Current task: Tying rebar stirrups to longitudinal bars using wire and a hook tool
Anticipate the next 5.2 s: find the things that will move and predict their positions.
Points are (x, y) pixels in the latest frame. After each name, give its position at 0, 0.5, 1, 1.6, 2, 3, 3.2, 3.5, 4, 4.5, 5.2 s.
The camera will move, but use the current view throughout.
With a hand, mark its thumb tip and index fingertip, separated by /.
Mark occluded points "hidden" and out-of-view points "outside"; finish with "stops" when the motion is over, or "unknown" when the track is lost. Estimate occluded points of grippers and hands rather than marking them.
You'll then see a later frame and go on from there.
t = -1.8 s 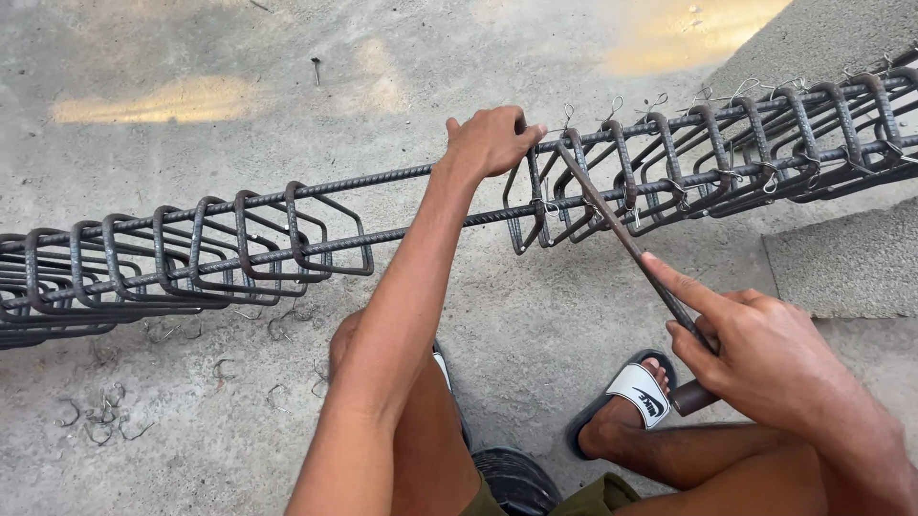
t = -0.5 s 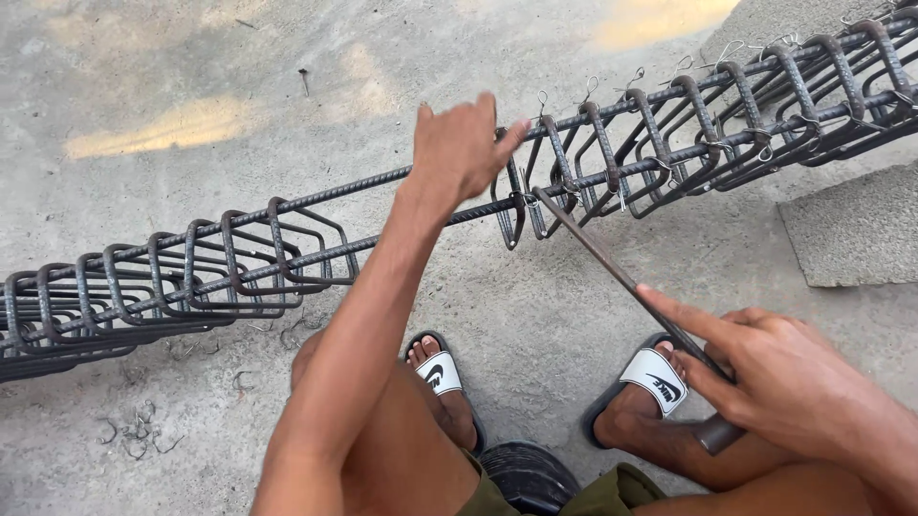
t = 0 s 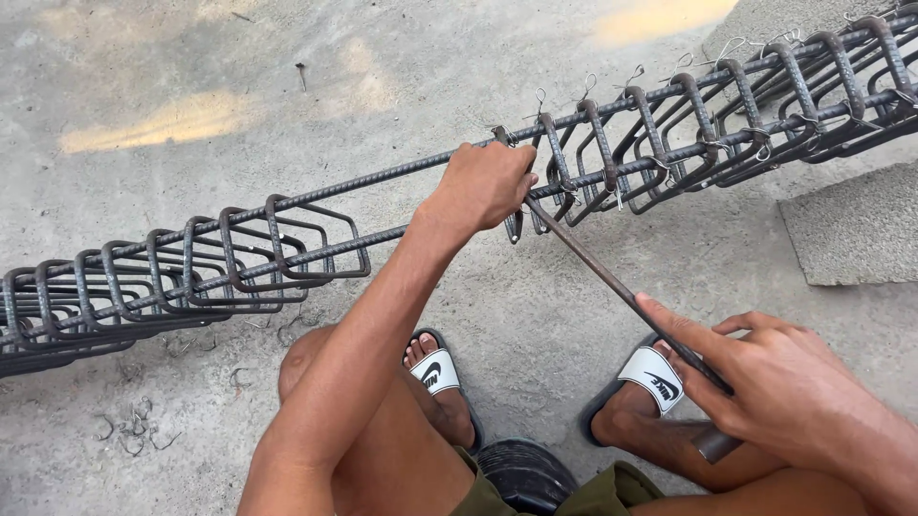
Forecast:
steel hook tool with T-handle: (628, 297) (641, 296) (629, 306) (578, 267) (508, 248) (509, 233) (519, 221) (517, 224) (549, 202) (544, 198) (555, 190)
left hand: (533, 172)/(513, 181) (545, 180)/(526, 199) (541, 174)/(525, 193) (519, 114)/(514, 129) (461, 74)/(456, 88) (479, 86)/(477, 99) (482, 89)/(482, 100) (490, 92)/(485, 105) (490, 94)/(488, 101) (493, 126)/(494, 122) (504, 128)/(498, 127)
right hand: (687, 372)/(648, 302) (706, 362)/(680, 304) (689, 370)/(673, 311) (620, 348)/(606, 274) (541, 315)/(526, 265) (551, 298)/(531, 266) (557, 286)/(535, 250) (561, 291)/(535, 259) (560, 273)/(553, 221) (560, 273)/(549, 218) (570, 260)/(559, 206)

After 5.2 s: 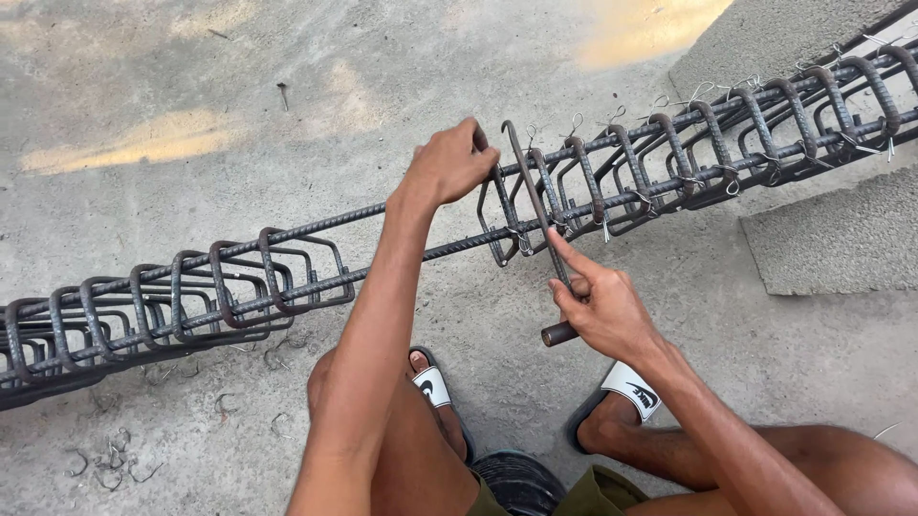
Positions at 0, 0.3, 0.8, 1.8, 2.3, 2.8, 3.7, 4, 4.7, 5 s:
steel hook tool with T-handle: (542, 222) (537, 227) (536, 230) (519, 239) (514, 232) (567, 206) stops
left hand: (490, 159)/(483, 157) (498, 154)/(474, 166) (499, 155)/(469, 169) (462, 199)/(449, 187) (465, 208)/(457, 180) (542, 271)/(531, 214) (517, 249)/(506, 216) stops
right hand: (558, 289)/(546, 237) (555, 294)/(543, 241) (558, 299)/(542, 244) (528, 306)/(524, 248) (525, 298)/(520, 241) (566, 276)/(576, 217) (583, 280)/(573, 224) stops

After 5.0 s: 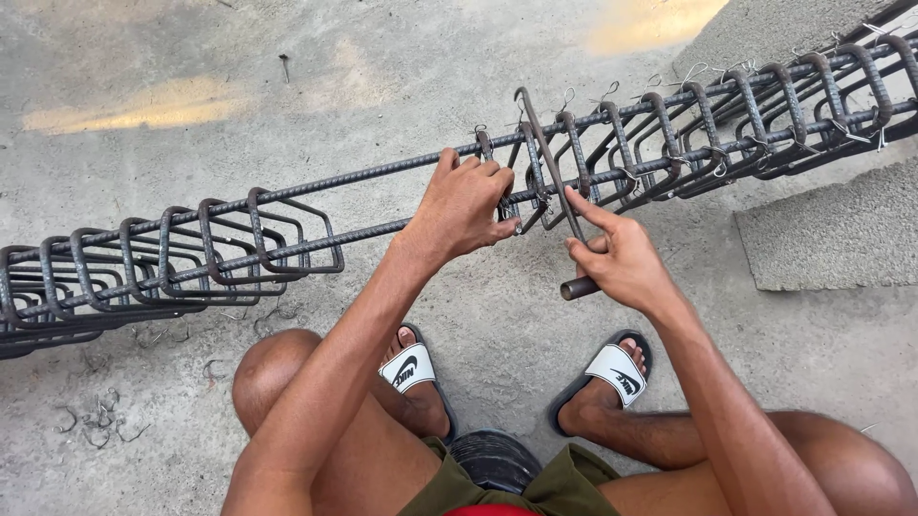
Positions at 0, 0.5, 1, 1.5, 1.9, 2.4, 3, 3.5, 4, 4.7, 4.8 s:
steel hook tool with T-handle: (558, 186) (559, 183) (530, 212) (545, 202) (594, 176) (619, 178) (567, 186) (565, 184) (569, 194) (562, 193) (556, 193)
left hand: (515, 221)/(499, 196) (515, 221)/(497, 196) (510, 224)/(494, 196) (507, 220)/(499, 196) (502, 158)/(492, 158) (206, 378)/(222, 379) (329, 394)/(322, 401) (324, 398)/(324, 411) (314, 389)/(321, 406) (186, 251)/(194, 245) (243, 203)/(247, 231)
right hand: (576, 251)/(565, 192) (579, 244)/(567, 187) (543, 280)/(535, 225) (555, 275)/(548, 215) (598, 253)/(609, 185) (625, 255)/(639, 176) (589, 259)/(586, 189) (592, 261)/(585, 192) (592, 267)/(588, 198) (592, 268)/(582, 196) (593, 270)/(577, 200)

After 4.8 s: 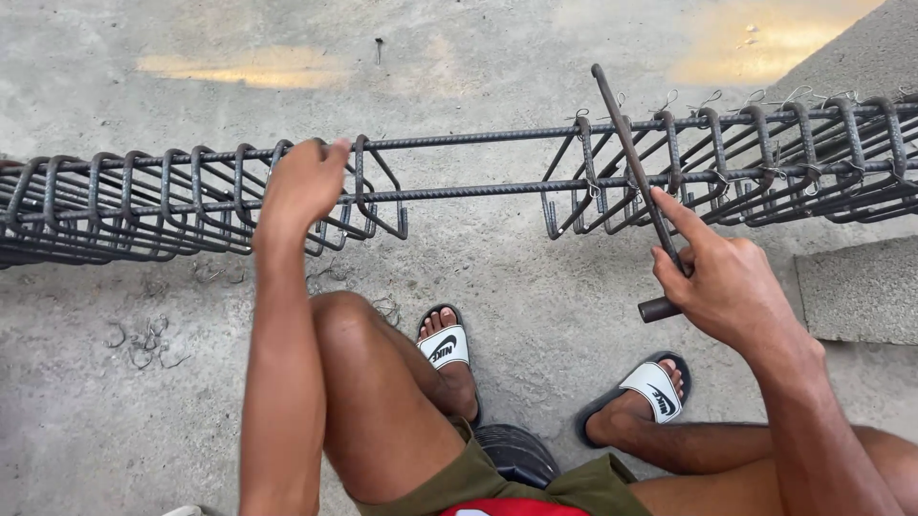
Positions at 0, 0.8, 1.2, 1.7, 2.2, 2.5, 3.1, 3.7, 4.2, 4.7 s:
steel hook tool with T-handle: (640, 179) (630, 204) (644, 209) (649, 222) (641, 223) (641, 227) (635, 224) (640, 223) (641, 222) (689, 173)
rectangular rebar stirrup: (379, 189) (434, 187) (539, 170) (525, 176) (535, 179) (533, 179) (539, 178) (539, 178) (538, 180) (540, 162)
bunch of thin tie wires: (322, 193) (436, 167) (532, 161) (539, 169) (539, 175) (543, 178) (550, 177) (550, 177) (549, 177) (526, 160)
left hand: (340, 144)/(334, 174) (427, 139)/(442, 175) (526, 142)/(533, 169) (534, 156)/(543, 176) (536, 155)/(546, 174) (540, 159)/(549, 177) (542, 157)/(551, 177) (543, 156)/(550, 176) (543, 157)/(552, 176) (534, 127)/(531, 158)
right hand: (663, 259)/(659, 190) (651, 268)/(646, 205) (666, 275)/(662, 215) (671, 285)/(666, 226) (663, 289)/(657, 228) (662, 290)/(656, 229) (660, 290)/(654, 230) (663, 288)/(656, 228) (664, 286)/(655, 230) (686, 231)/(703, 182)

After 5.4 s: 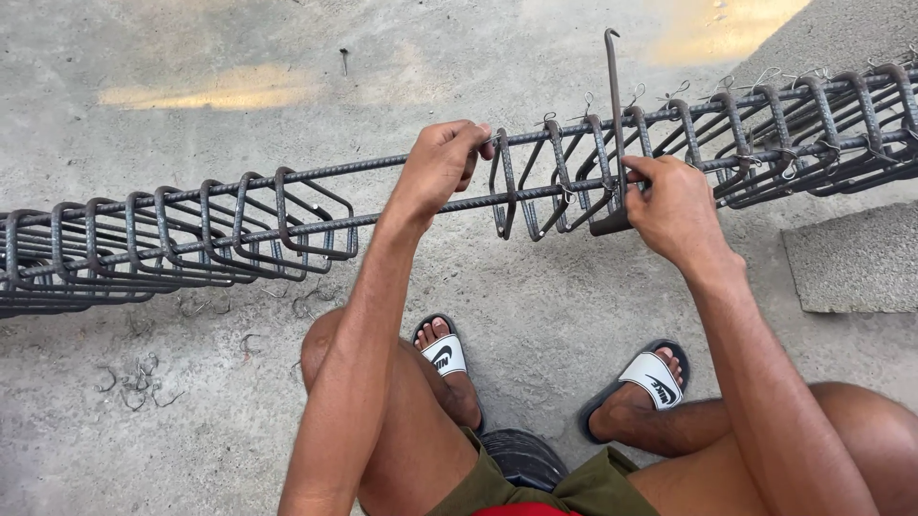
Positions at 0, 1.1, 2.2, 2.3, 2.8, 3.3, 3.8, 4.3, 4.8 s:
bunch of thin tie wires: (488, 142) (598, 143) (660, 199) (664, 204) (636, 168) (659, 181) (649, 257) (654, 207) (655, 233)
left hand: (483, 136)/(490, 159) (602, 143)/(612, 150) (660, 175)/(614, 221) (664, 183)/(621, 226) (634, 136)/(611, 188) (645, 154)/(632, 205) (641, 248)/(599, 275) (646, 189)/(650, 209) (656, 224)/(644, 243)
right hand: (634, 193)/(623, 169) (596, 169)/(588, 181) (671, 217)/(639, 201) (678, 220)/(646, 198) (666, 196)/(667, 185) (688, 173)/(691, 153) (677, 255)/(668, 245) (685, 227)/(673, 210) (679, 242)/(671, 256)

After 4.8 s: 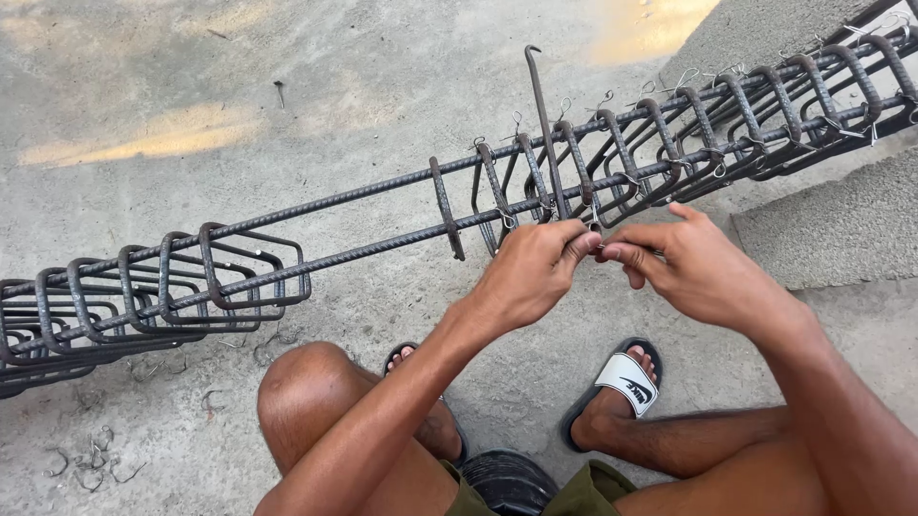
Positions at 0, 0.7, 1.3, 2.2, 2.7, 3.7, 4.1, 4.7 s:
bunch of thin tie wires: (595, 251) (588, 257) (585, 258) (590, 239) (584, 246) (579, 231) (598, 269) (614, 268)
left hand: (594, 243)/(586, 262) (588, 235)/(582, 269) (557, 265)/(567, 272) (579, 214)/(568, 248) (576, 212)/(574, 253) (599, 245)/(606, 246) (599, 253)/(585, 302) (614, 257)/(576, 299)
right hand: (619, 257)/(615, 270) (613, 261)/(607, 299) (590, 263)/(614, 298) (630, 249)/(594, 267) (627, 267)/(603, 284) (605, 255)/(611, 256) (607, 284)/(603, 311) (624, 274)/(639, 316)

